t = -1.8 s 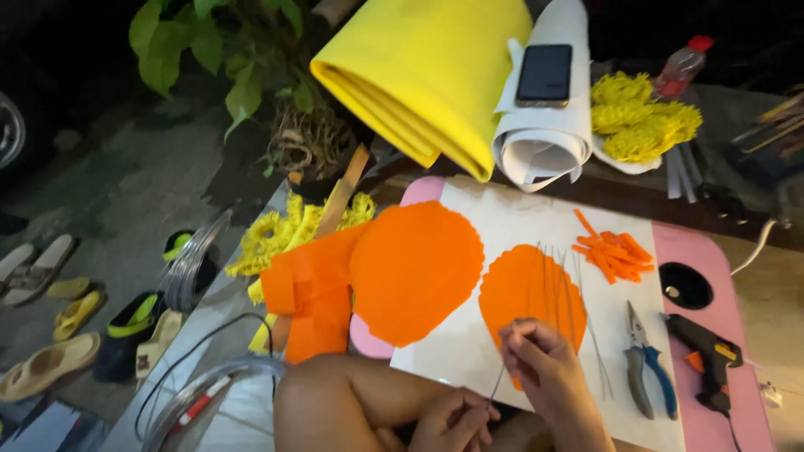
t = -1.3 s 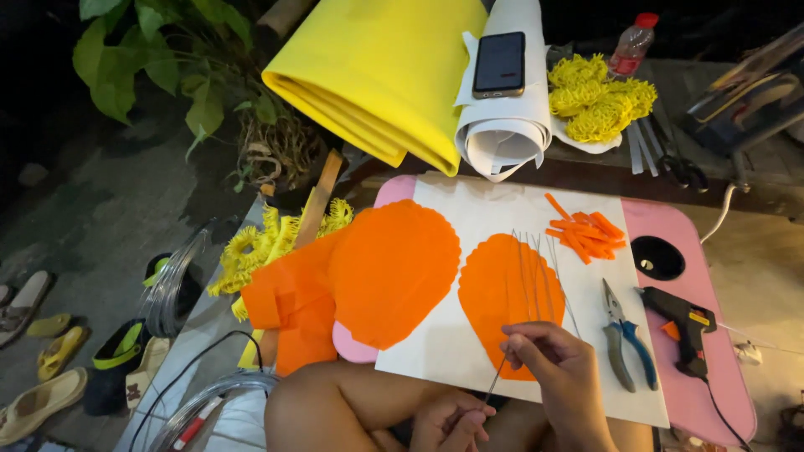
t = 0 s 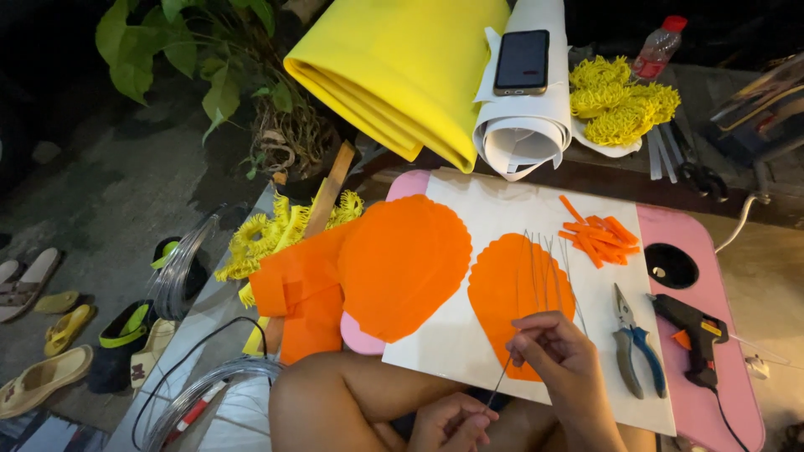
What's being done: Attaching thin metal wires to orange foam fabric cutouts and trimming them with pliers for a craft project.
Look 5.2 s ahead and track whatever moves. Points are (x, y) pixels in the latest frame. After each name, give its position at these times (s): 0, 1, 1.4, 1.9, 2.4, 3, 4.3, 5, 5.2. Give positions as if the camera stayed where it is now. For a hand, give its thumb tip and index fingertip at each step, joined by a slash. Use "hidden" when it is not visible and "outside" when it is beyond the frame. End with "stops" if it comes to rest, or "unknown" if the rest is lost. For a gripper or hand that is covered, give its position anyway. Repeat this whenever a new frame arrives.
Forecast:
left hand: (480, 421)/(487, 420) (508, 379)/(513, 377) (506, 376)/(520, 379) (502, 379)/(509, 372) (496, 375)/(509, 372) (498, 380)/(510, 374) (485, 410)/(496, 399) (483, 424)/(494, 412) (478, 420)/(485, 407)
right hand: (519, 343)/(517, 329) (521, 341)/(518, 337) (531, 339)/(527, 335) (532, 331)/(527, 331) (518, 350)/(521, 344) (517, 350)/(525, 324) (536, 337)/(537, 330) (518, 364)/(516, 369) (500, 382)/(495, 383)

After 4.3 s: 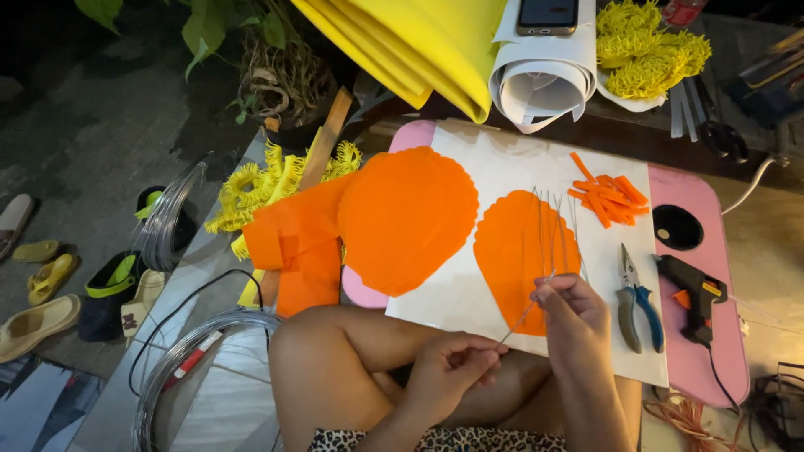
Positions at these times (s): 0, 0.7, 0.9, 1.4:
thin metal wire: (530, 308) (522, 309) (513, 318) (507, 362)
left hand: (490, 361)/(501, 351) (488, 373)/(499, 363) (482, 369)/(490, 358) (471, 409)/(481, 398)
right hand: (544, 293)/(546, 286) (524, 318)/(521, 323) (505, 335)/(499, 335) (522, 347)/(516, 343)

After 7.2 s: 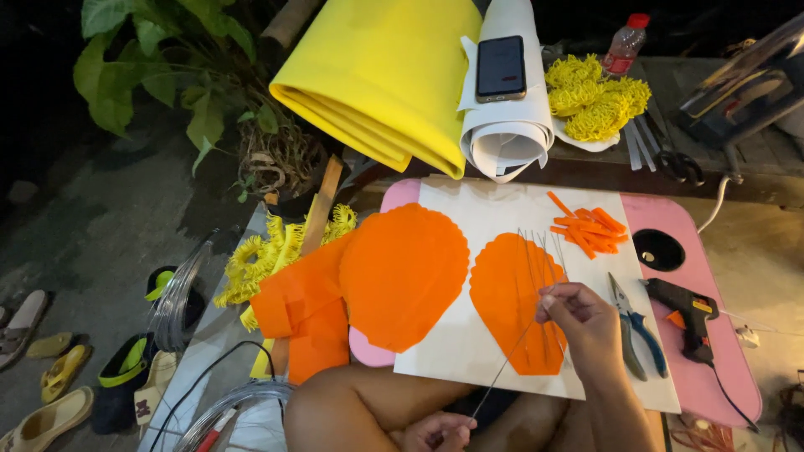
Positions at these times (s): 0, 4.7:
thin metal wire: (518, 343) (541, 345)
right hand: (548, 301)/(545, 295) (577, 290)/(583, 263)

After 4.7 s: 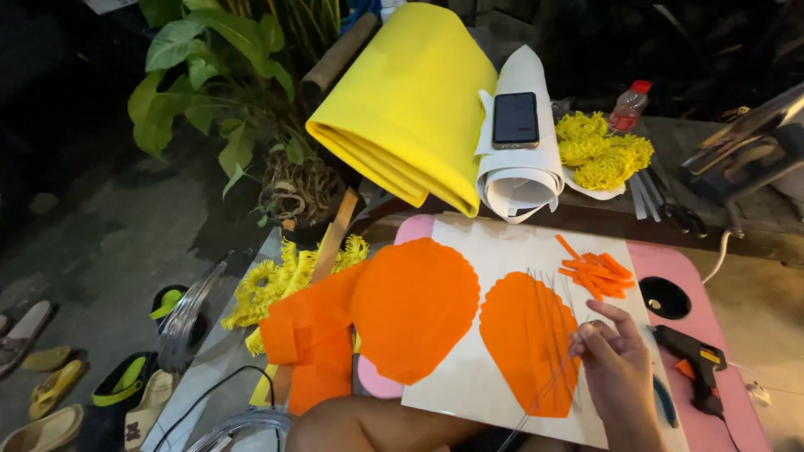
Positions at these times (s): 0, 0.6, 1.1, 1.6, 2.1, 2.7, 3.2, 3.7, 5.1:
thin metal wire: (549, 387) (546, 388) (489, 378) (507, 314) (502, 320) (469, 337) (484, 338) stops
right hand: (585, 331)/(591, 306) (587, 333)/(589, 316) (489, 367)/(481, 372) (494, 335)/(485, 337) (479, 348)/(472, 349) (495, 347)/(482, 341) (535, 348)/(542, 328) (536, 350)/(540, 333) (541, 359)/(538, 344)

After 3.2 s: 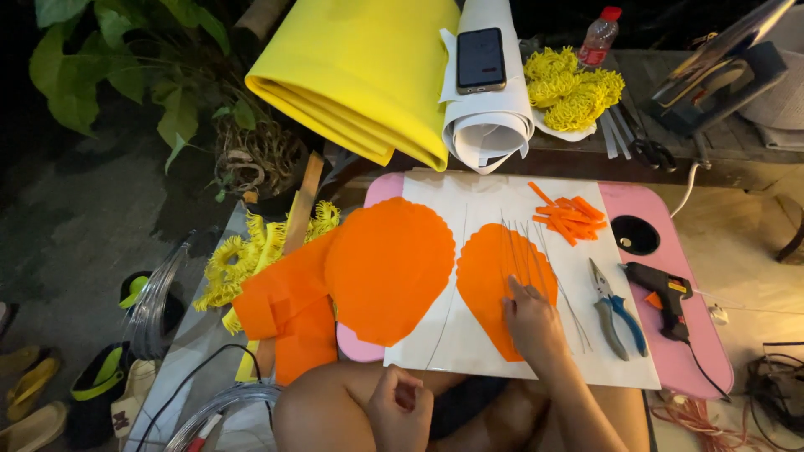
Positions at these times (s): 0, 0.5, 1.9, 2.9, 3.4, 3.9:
thin metal wire: (454, 295) (454, 295) (454, 295) (483, 275) (480, 276) (451, 329)
blue-handled needle-nose pliers: (609, 303) (609, 303) (609, 303) (611, 312) (529, 382) (459, 414)
left hand: (422, 393)/(419, 394) (424, 396)/(419, 396) (426, 399)/(419, 397) (431, 379)/(429, 379) (433, 401)/(431, 398) (435, 421)/(420, 423)
right hand: (508, 301)/(515, 281) (509, 303)/(513, 286) (513, 311)/(511, 297) (599, 331)/(633, 306) (533, 414)/(512, 376) (469, 451)/(451, 397)

